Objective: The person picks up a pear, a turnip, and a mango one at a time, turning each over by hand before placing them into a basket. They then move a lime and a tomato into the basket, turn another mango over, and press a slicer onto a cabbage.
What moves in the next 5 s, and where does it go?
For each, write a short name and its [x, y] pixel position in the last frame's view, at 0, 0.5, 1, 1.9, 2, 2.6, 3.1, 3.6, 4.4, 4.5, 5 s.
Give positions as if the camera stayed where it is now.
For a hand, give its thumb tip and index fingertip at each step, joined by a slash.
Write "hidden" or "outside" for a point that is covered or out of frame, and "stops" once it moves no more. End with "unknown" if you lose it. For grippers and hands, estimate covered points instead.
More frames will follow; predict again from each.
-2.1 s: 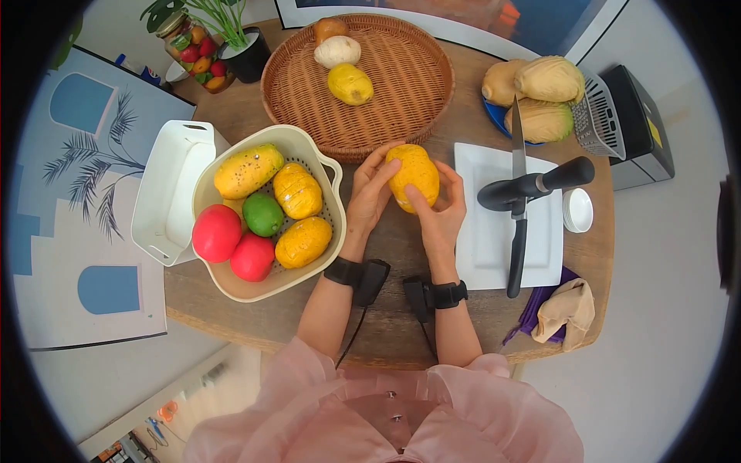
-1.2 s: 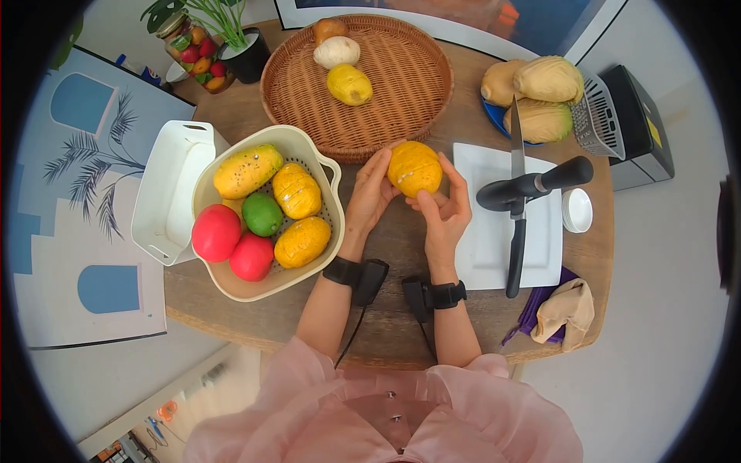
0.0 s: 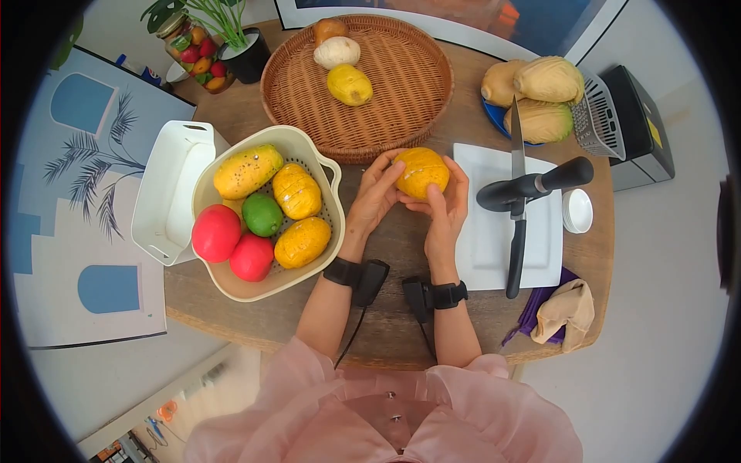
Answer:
small yellow mango: [421, 172] [427, 168] [428, 157] [405, 61] stops
speckled yellow mango: [303, 242] [303, 242] [303, 242] [303, 242] [303, 242] [294, 248] [296, 244] [353, 199] [400, 219] stops
left hand: [397, 159]/[410, 149] [389, 152]/[410, 149] [394, 159]/[412, 151] [399, 162]/[411, 156] [398, 161]/[411, 156] [399, 159]/[411, 155] [403, 163]/[414, 160] [392, 171]/[408, 164] [394, 219]/[409, 197] [402, 225]/[415, 198] [407, 235]/[419, 197]
right hand: [429, 183]/[442, 159] [420, 185]/[450, 157] [418, 184]/[455, 153] [401, 194]/[417, 162] [400, 194]/[416, 164] [292, 258]/[289, 232] [296, 270]/[302, 233] [339, 242]/[355, 192] [413, 236]/[397, 217] [412, 240]/[403, 216] [440, 225]/[412, 207]

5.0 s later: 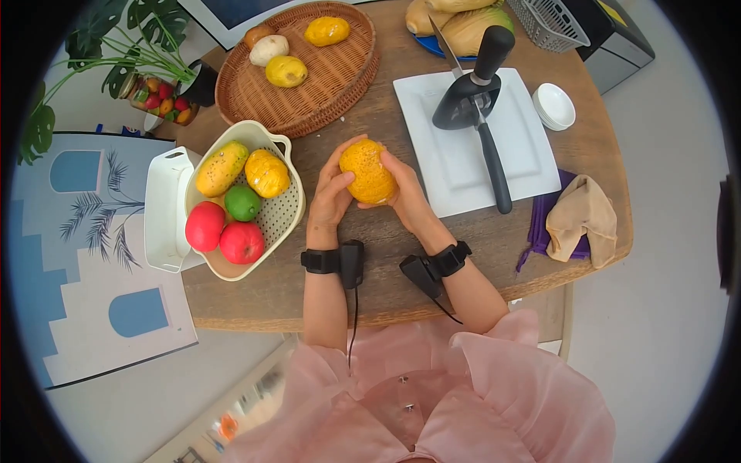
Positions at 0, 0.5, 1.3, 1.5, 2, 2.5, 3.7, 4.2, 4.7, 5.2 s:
left hand: [353, 171]/[363, 136] [348, 164]/[360, 141] [336, 154]/[355, 139] [335, 151]/[356, 138] [337, 149]/[355, 135] [333, 146]/[354, 136] [344, 162]/[357, 138] [337, 152]/[355, 141] [361, 168]/[365, 150] [325, 152]/[347, 144]
right hand: [385, 152]/[364, 150] [379, 159]/[364, 153] [390, 149]/[368, 146] [386, 152]/[371, 145] [392, 147]/[369, 141] [385, 149]/[371, 139] [360, 177]/[379, 135] [366, 173]/[372, 139] [371, 169]/[371, 149] [377, 163]/[373, 150]

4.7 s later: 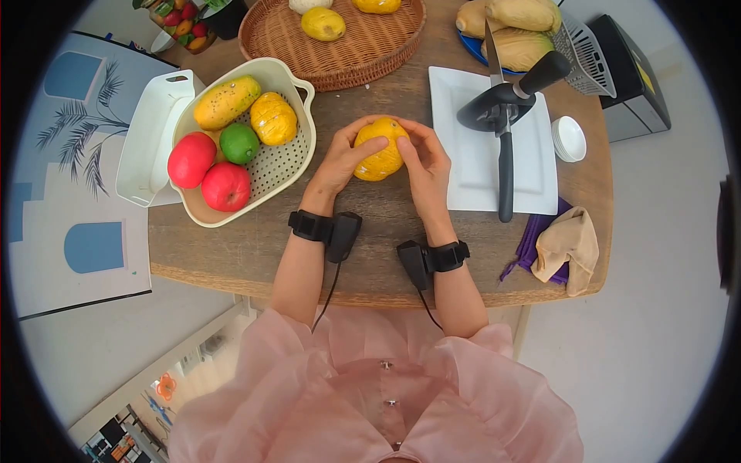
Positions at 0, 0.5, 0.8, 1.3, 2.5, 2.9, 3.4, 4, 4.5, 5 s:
speckled yellow mango: [380, 149] [374, 140] [373, 130] [377, 121] [373, 124] [371, 128] [380, 125] [383, 130] [377, 131] [377, 128]
left hand: [385, 138]/[390, 122] [350, 111]/[372, 110] [338, 105]/[370, 103] [344, 107]/[365, 97] [353, 113]/[365, 97] [353, 116]/[365, 94] [369, 123]/[369, 97] [359, 122]/[380, 103] [354, 116]/[373, 103] [354, 117]/[372, 102]
right hand: [396, 142]/[400, 122] [403, 137]/[400, 124] [385, 143]/[387, 122] [375, 154]/[406, 116] [391, 144]/[400, 121] [400, 135]/[388, 124] [395, 141]/[397, 120] [401, 136]/[399, 118] [381, 153]/[396, 118] [375, 159]/[399, 113]

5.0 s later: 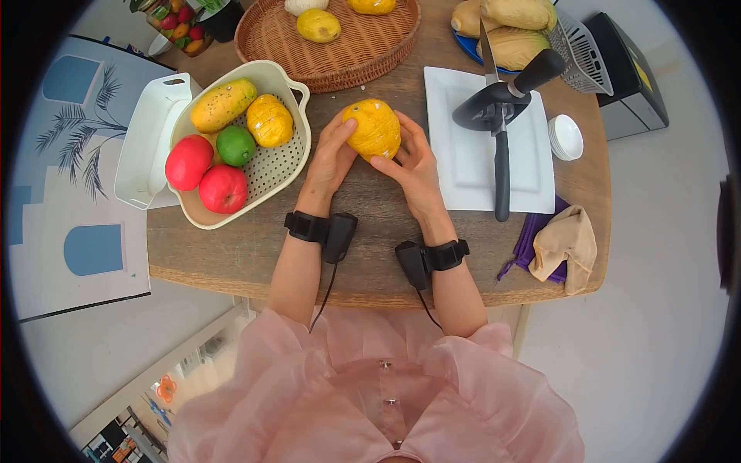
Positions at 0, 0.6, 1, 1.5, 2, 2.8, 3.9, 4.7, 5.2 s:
speckled yellow mango: [372, 128] [367, 134] [365, 131] [367, 132] [377, 131] [359, 44] stops
scored yellow mango with white flecks: [270, 120] [270, 120] [270, 120] [270, 120] [270, 120] [270, 120] [270, 120] [270, 141] [398, 123]
cream plastic colander: [239, 145] [239, 145] [239, 145] [239, 145] [239, 145] [239, 145] [242, 149] [255, 145] [255, 145]
left hand: [349, 118]/[367, 103] [339, 113]/[365, 97] [333, 107]/[358, 98] [337, 107]/[361, 98] [337, 106]/[366, 100] [340, 103]/[367, 105] [380, 137]/[380, 125] [389, 130]/[392, 123] [362, 115]/[375, 107]
right hand: [370, 160]/[394, 113] [377, 152]/[389, 118] [370, 164]/[389, 118] [381, 147]/[389, 118] [386, 145]/[390, 120] [334, 74]/[382, 37] [308, 153]/[317, 128] [276, 155]/[272, 127] [434, 128]/[411, 104]

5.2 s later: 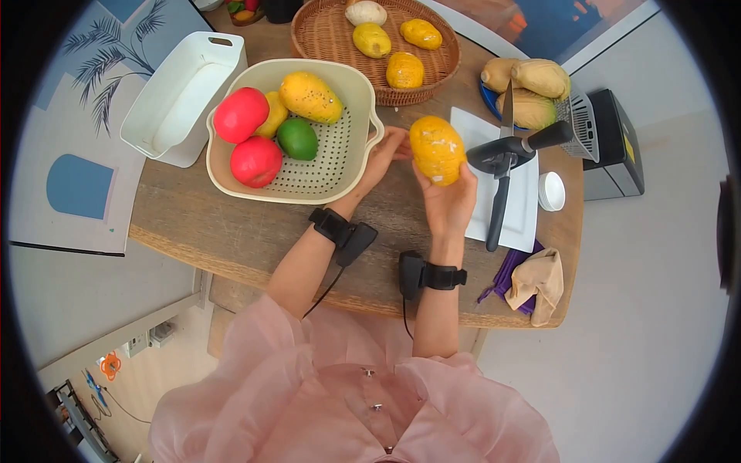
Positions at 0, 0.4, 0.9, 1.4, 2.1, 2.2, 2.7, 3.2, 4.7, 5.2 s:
scored yellow mango with white flecks: [437, 149] [416, 159] [416, 165] [419, 164] [417, 166] [417, 166] [422, 171] [423, 168] [425, 157] [422, 155]
left hand: [400, 134]/[410, 130] [408, 139]/[415, 136] [413, 146]/[417, 140] [416, 157]/[421, 137] [418, 162]/[423, 143] [418, 163]/[423, 143] [427, 169]/[434, 146] [424, 165]/[430, 143] [424, 158]/[422, 139] [404, 135]/[417, 137]
right hand: [467, 161]/[449, 137] [445, 164]/[423, 147] [421, 173]/[427, 151] [434, 168]/[430, 150] [426, 172]/[429, 153] [426, 172]/[429, 153] [443, 168]/[428, 153] [441, 168]/[431, 151] [442, 165]/[428, 152] [418, 172]/[427, 152]

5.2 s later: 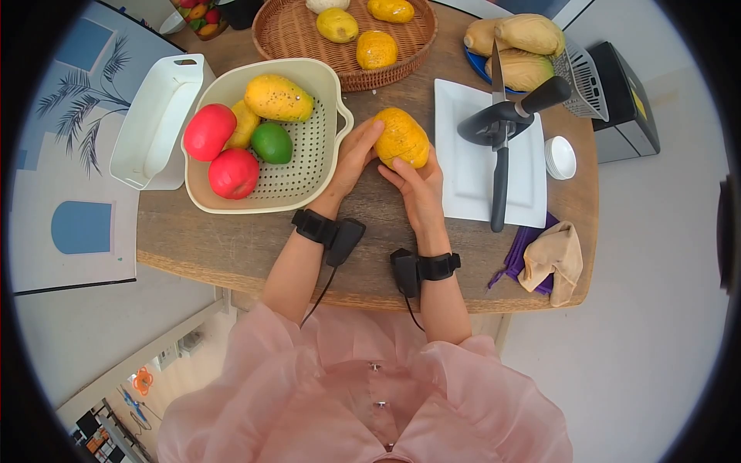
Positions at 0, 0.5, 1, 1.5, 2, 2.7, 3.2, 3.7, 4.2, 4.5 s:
scored yellow mango with white flecks: [401, 138] [404, 147] [398, 147] [389, 148] [396, 147] [404, 137] [396, 129] stops
left hand: [375, 119]/[394, 118] [372, 119]/[396, 120] [390, 134]/[403, 121] [376, 125]/[391, 115] [380, 128]/[400, 120] [394, 138]/[394, 115] [381, 124]/[385, 110] [375, 119]/[387, 112] [368, 115]/[384, 107] [366, 113]/[383, 107]
right hand: [396, 158]/[408, 133] [414, 149]/[412, 132] [406, 150]/[408, 134] [401, 153]/[407, 134] [426, 145]/[403, 135] [416, 146]/[412, 131] [413, 147]/[409, 131] [419, 146]/[409, 130] [422, 146]/[406, 136] [406, 151]/[406, 135]

